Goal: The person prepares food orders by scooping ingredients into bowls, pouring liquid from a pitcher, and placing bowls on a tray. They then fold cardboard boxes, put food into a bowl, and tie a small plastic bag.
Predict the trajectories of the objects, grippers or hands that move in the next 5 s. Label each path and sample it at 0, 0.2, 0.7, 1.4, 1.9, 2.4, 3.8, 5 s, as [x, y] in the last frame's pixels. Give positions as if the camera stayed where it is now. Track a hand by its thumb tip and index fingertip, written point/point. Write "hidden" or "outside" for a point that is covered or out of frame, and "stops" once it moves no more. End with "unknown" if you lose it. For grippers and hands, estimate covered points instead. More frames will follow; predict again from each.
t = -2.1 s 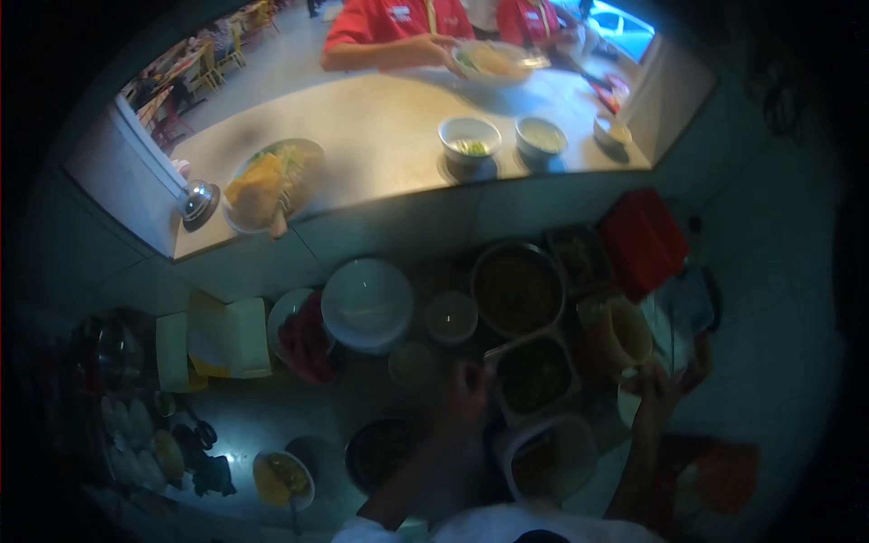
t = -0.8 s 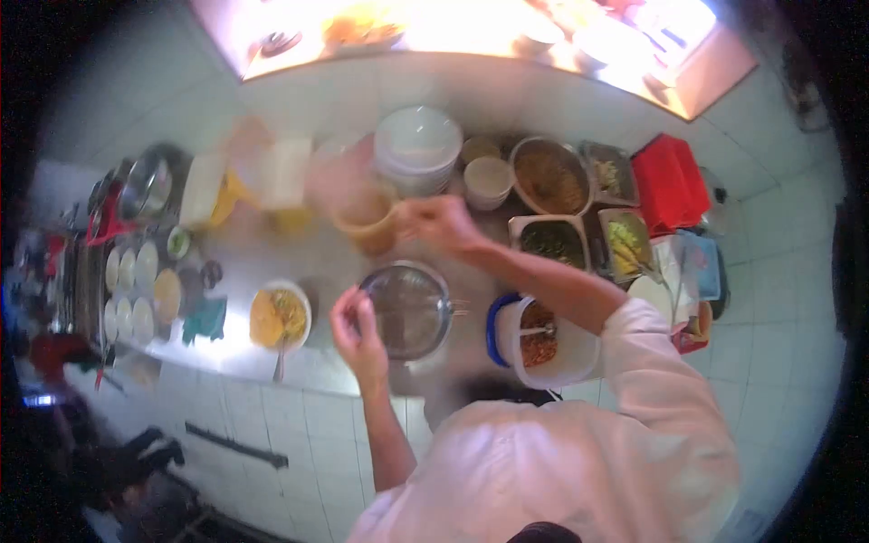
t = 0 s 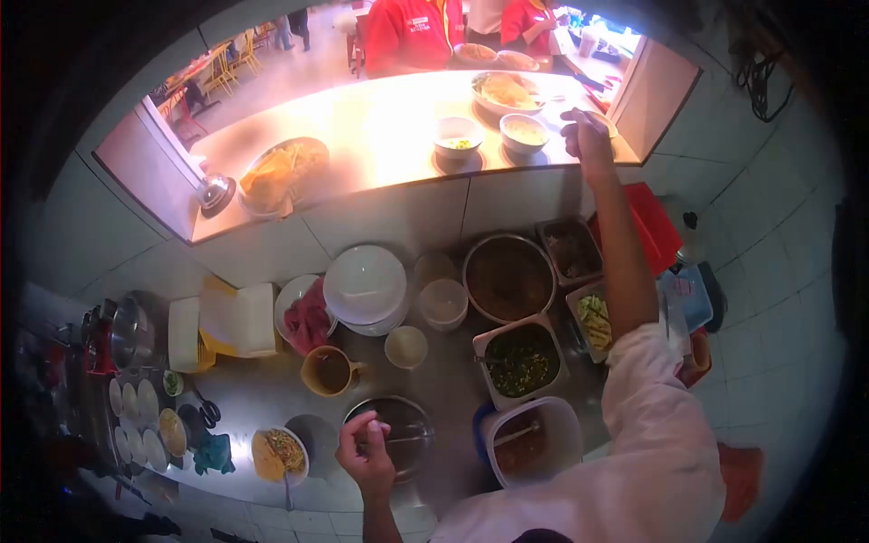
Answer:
white bowl of noodles with meatballs and greens: [508, 94] [509, 92] [516, 87] [573, 326] [418, 486] [434, 514] [473, 469] [470, 469]
metal serving spoon: [517, 433] [517, 433] [517, 433] [517, 433] [517, 433] hidden [551, 411] [566, 455]
large fried wonton cracker: [505, 90] [505, 90] [514, 85] [575, 329] [416, 509] [428, 530] [469, 483] [474, 499]
left hand: [371, 421]/[369, 415] [383, 414]/[380, 405] [415, 413]/[411, 405] [428, 450]/[440, 415] [350, 515]/[376, 479] [382, 525]/[400, 504] [435, 469]/[433, 456] [461, 495]/[466, 488]
right hand: [573, 108]/[562, 115] [551, 96]/[548, 106] [543, 86]/[537, 90] [639, 314]/[618, 315] [511, 503]/[502, 502] [507, 447]/[511, 440] [566, 430]/[570, 420] [580, 467]/[578, 474]

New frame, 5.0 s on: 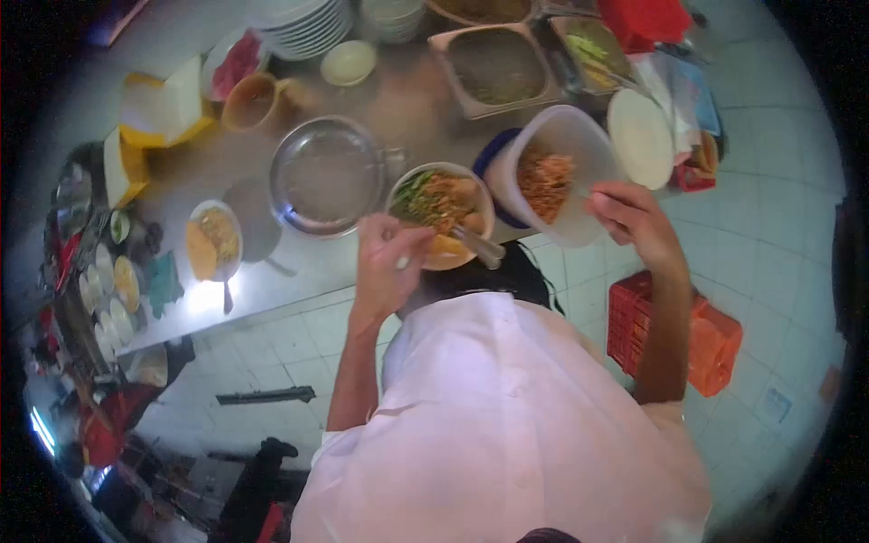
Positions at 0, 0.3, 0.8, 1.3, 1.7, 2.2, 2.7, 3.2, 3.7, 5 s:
white bowl of noodles with meatballs and greens: [440, 214] [440, 214] [440, 214] [440, 214] [441, 218] [361, 177] hidden hidden hidden hidden
metal serving spoon: [570, 186] [496, 209] [469, 207] [542, 196] [569, 180] [528, 179] stops
large fried wonton cracker: [443, 248] [441, 258] [438, 260] [431, 228] [432, 228] [341, 195] hidden hidden hidden hidden
left hand: [424, 244]/[429, 229] [421, 257]/[425, 243] [420, 259]/[424, 246] [408, 259]/[385, 236] [423, 255]/[401, 219] [315, 240]/[308, 187] unknown
right hand: [595, 198]/[591, 211] [520, 237]/[515, 241] [489, 233]/[486, 224] [563, 237]/[549, 226] [609, 194]/[592, 184] [581, 106]/[555, 107] outside [620, 31]/[602, 35] [586, 0]/[574, 8] outside

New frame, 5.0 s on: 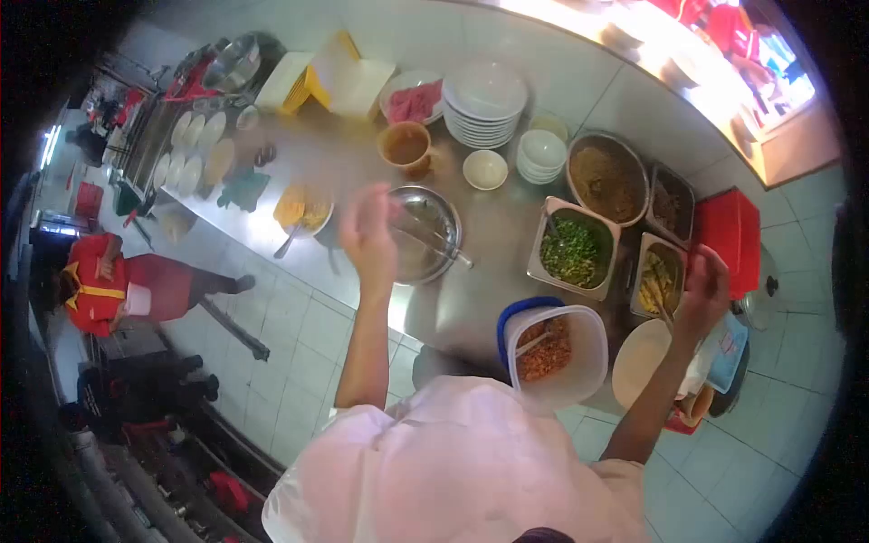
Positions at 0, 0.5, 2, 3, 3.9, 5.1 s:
plastic pitcher of broth: [406, 148] [404, 147] [657, 45] [654, 41] [660, 42] [676, 53]
left hand: [386, 188]/[390, 180] [347, 251]/[349, 245] [353, 243]/[351, 234] [342, 244]/[345, 239] [309, 241]/[312, 239] [313, 237]/[324, 222]
right hand: [705, 257]/[706, 248] [428, 159]/[429, 145] [692, 44]/[696, 66] [685, 26]/[695, 49] [690, 27]/[696, 42] [717, 65]/[715, 79]

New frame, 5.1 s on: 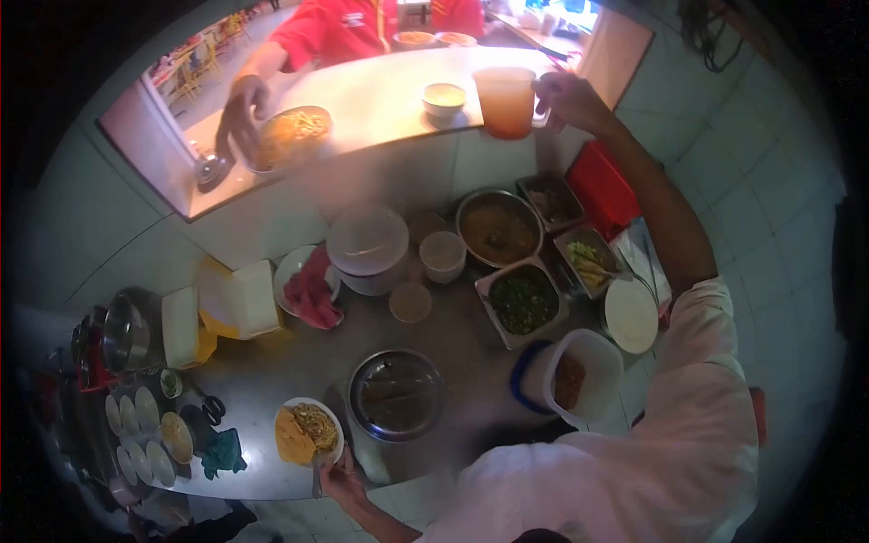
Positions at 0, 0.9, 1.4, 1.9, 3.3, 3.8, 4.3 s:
plastic pitcher of broth: [506, 102] [599, 130] [545, 104] [544, 101] [731, 227] hidden hidden
white bowl of noodles with fried wonton: [308, 433] [390, 350] [392, 382] [384, 363] [356, 308] hidden hidden
left hand: [328, 457]/[320, 438] [398, 393]/[384, 368] [399, 423]/[387, 400] [390, 406]/[375, 384] [367, 365]/[359, 346] unknown
right hand: [540, 84]/[541, 95] [624, 120]/[622, 131] [550, 75]/[553, 80] [544, 73]/[554, 80] [738, 244]/[732, 245] unknown

